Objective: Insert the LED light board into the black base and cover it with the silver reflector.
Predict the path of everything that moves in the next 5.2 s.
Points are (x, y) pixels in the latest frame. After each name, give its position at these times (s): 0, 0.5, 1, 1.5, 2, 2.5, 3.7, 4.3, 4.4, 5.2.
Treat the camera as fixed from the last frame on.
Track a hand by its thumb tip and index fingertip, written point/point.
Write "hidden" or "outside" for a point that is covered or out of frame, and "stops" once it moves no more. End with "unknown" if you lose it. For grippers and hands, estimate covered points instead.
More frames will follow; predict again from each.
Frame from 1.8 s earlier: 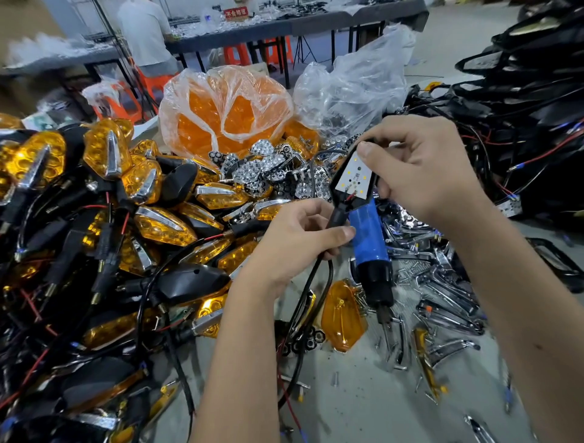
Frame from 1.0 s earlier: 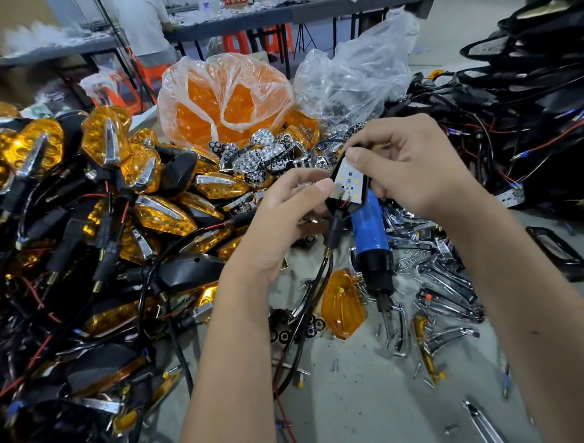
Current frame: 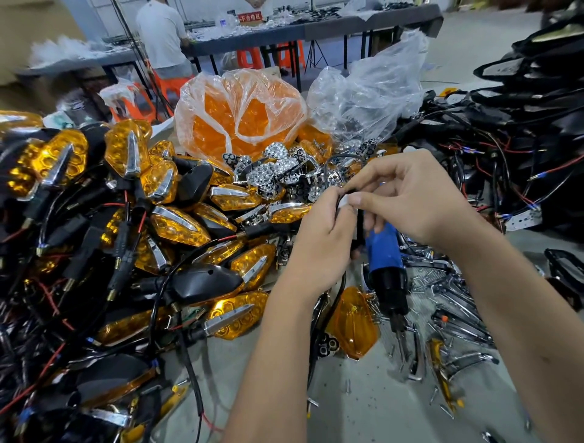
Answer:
black lamp base with cable: (351, 224) (308, 210) (264, 208) (298, 220) (316, 230) (325, 229) (337, 226) (345, 224) (345, 229) (335, 235)
white LED board: (345, 205) (302, 199) (260, 201) (295, 210) (304, 210) (321, 217) (342, 211) (349, 210) (348, 215) (333, 223)
silver reflector: hidden hidden (279, 173) (354, 179) (324, 198) (376, 190) (371, 175) (380, 170) (377, 173) (389, 191)
left hand: (346, 201)/(357, 212) (297, 196)/(310, 205) (247, 195)/(266, 197) (286, 204)/(302, 202) (307, 212)/(329, 205) (317, 208)/(333, 208) (331, 227)/(341, 185) (303, 197)/(306, 192) (336, 211)/(339, 202) (332, 217)/(337, 216)
right hand: (353, 199)/(350, 197) (323, 172)/(325, 180) (275, 175)/(266, 171) (355, 172)/(365, 157) (324, 198)/(310, 181) (384, 171)/(361, 168) (344, 185)/(343, 188) (352, 182)/(349, 186) (351, 186)/(349, 191) (373, 183)/(340, 165)

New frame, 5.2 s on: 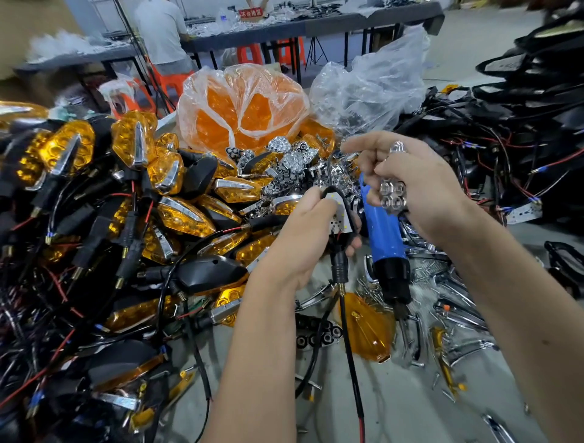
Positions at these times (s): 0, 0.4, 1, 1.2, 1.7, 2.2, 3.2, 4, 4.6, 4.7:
black lamp base with cable: (339, 227) (331, 230) (326, 227) (325, 226) (324, 215) (328, 203) (344, 193) (347, 194) (351, 205) (351, 207)
white LED board: (338, 215) (324, 208) hidden hidden hidden hidden hidden hidden hidden hidden
silver reflector: (393, 183) (340, 210) (326, 211) (325, 211) (319, 197) (315, 188) (333, 181) (337, 178) (343, 183) (344, 185)
left hand: (337, 208)/(341, 208) (324, 204)/(330, 204) (319, 194)/(343, 194) (316, 194)/(338, 194) (302, 187)/(331, 183) (302, 178)/(330, 167) (320, 172)/(330, 173) (323, 175)/(316, 186) (337, 180)/(333, 167) (338, 182)/(333, 170)
right hand: (378, 175)/(345, 157) (330, 185)/(327, 184) (325, 212)/(314, 189) (323, 213)/(312, 192) (319, 206)/(316, 183) (319, 190)/(328, 208) (343, 185)/(343, 198) (327, 192)/(326, 171) (335, 200)/(341, 172) (335, 202)/(342, 175)

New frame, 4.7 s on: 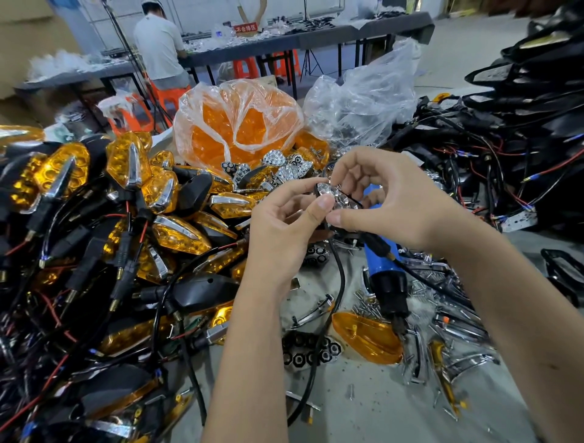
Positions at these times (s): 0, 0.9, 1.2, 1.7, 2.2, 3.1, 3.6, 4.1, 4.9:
black lamp base with cable: (345, 222) (358, 231) (359, 233) (343, 233) (354, 243) (346, 232) (338, 230) (339, 222) (341, 220)
white LED board: hidden hidden hidden (338, 219) (340, 234) (339, 225) (330, 219) (331, 210) (335, 207)
silver reflector: (337, 200) (351, 209) (354, 212) (354, 216) (355, 225) (362, 210) (365, 202) (368, 191) (375, 188)
left hand: (330, 198)/(325, 185) (344, 213)/(339, 200) (344, 216)/(338, 202) (321, 223)/(326, 213) (330, 214)/(337, 223) (319, 204)/(331, 210) (310, 196)/(322, 191) (310, 190)/(323, 186) (317, 197)/(324, 188)
right hand: (329, 217)/(335, 190) (339, 232)/(339, 200) (345, 236)/(342, 204) (347, 203)/(335, 175) (343, 209)/(329, 201) (336, 208)/(340, 211) (333, 212)/(335, 212) (337, 206)/(349, 212) (336, 201)/(349, 205)

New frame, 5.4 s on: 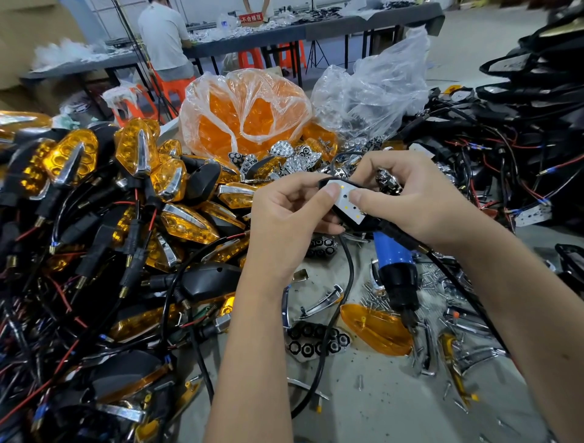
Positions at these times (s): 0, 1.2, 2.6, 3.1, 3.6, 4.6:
black lamp base with cable: (353, 215) (353, 217) (351, 226) (356, 231) (347, 211) (356, 198)
white LED board: (347, 201) (348, 210) (346, 219) hidden hidden hidden
silver reflector: (387, 181) (382, 186) (368, 182) (350, 225) (336, 202) (348, 190)
left hand: (329, 190)/(335, 186) (333, 194)/(342, 191) (333, 205)/(334, 204) (335, 211)/(339, 209) (325, 193)/(330, 189) (299, 156)/(336, 179)
right hand: (348, 193)/(356, 199) (344, 200)/(356, 206) (359, 192)/(361, 166) (339, 221)/(337, 210) (338, 209)/(332, 195) (346, 191)/(353, 194)

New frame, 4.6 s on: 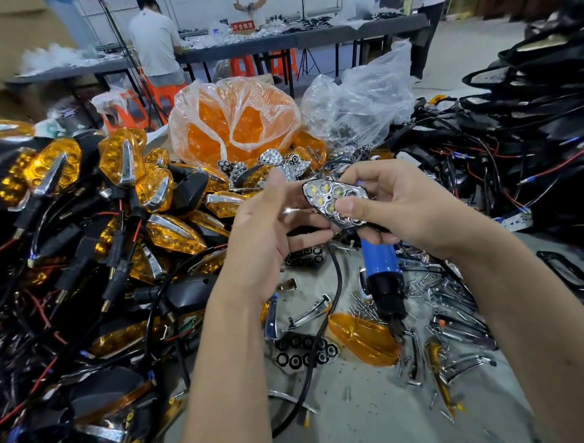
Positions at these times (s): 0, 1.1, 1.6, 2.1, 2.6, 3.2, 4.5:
black lamp base with cable: (341, 208) (336, 209) (331, 215) (285, 211) (284, 219) (286, 222) (265, 230)
silver reflector: (334, 201) (331, 201) (326, 209) (277, 198) (279, 206) (281, 209) (259, 221)
left hand: (284, 168)/(322, 189) (305, 185)/(312, 200) (298, 191)/(306, 199) (274, 175)/(299, 169) (281, 186)/(294, 180) (283, 181)/(295, 181) (252, 192)/(265, 189)
right hand: (331, 202)/(339, 205) (325, 197)/(334, 201) (323, 198)/(330, 208) (284, 193)/(279, 216) (287, 228)/(291, 237) (287, 232)/(297, 239) (330, 354)/(342, 304)

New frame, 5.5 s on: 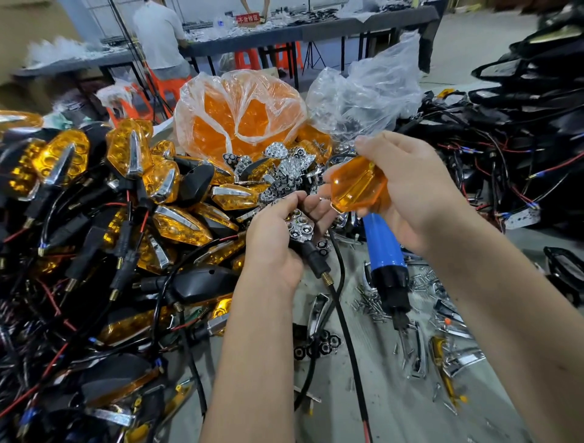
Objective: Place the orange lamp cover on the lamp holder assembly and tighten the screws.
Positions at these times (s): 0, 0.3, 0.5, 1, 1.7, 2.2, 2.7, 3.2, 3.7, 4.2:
black lamp base with cable: (304, 236) (304, 232) (303, 234) (302, 235) (313, 243) (322, 245) (328, 245) (327, 240) (323, 226) (328, 213)
orange lamp cover: (358, 185) (378, 187) (388, 185) (368, 189) (317, 209) (324, 224) (329, 221) (325, 214) (313, 201) (323, 198)
left hand: (299, 198)/(311, 194) (302, 198)/(308, 194) (299, 198)/(308, 197) (299, 199)/(308, 198) (311, 217)/(331, 206) (318, 211)/(340, 211) (323, 218)/(342, 211) (325, 213)/(340, 200) (291, 178)/(325, 172) (303, 168)/(322, 182)
right hand: (356, 142)/(363, 159) (366, 146)/(361, 162) (395, 110)/(370, 174) (344, 156)/(352, 174) (293, 210)/(316, 217) (310, 193)/(308, 193) (311, 202)/(309, 196) (307, 203)/(306, 189) (299, 197)/(296, 219) (304, 192)/(319, 201)

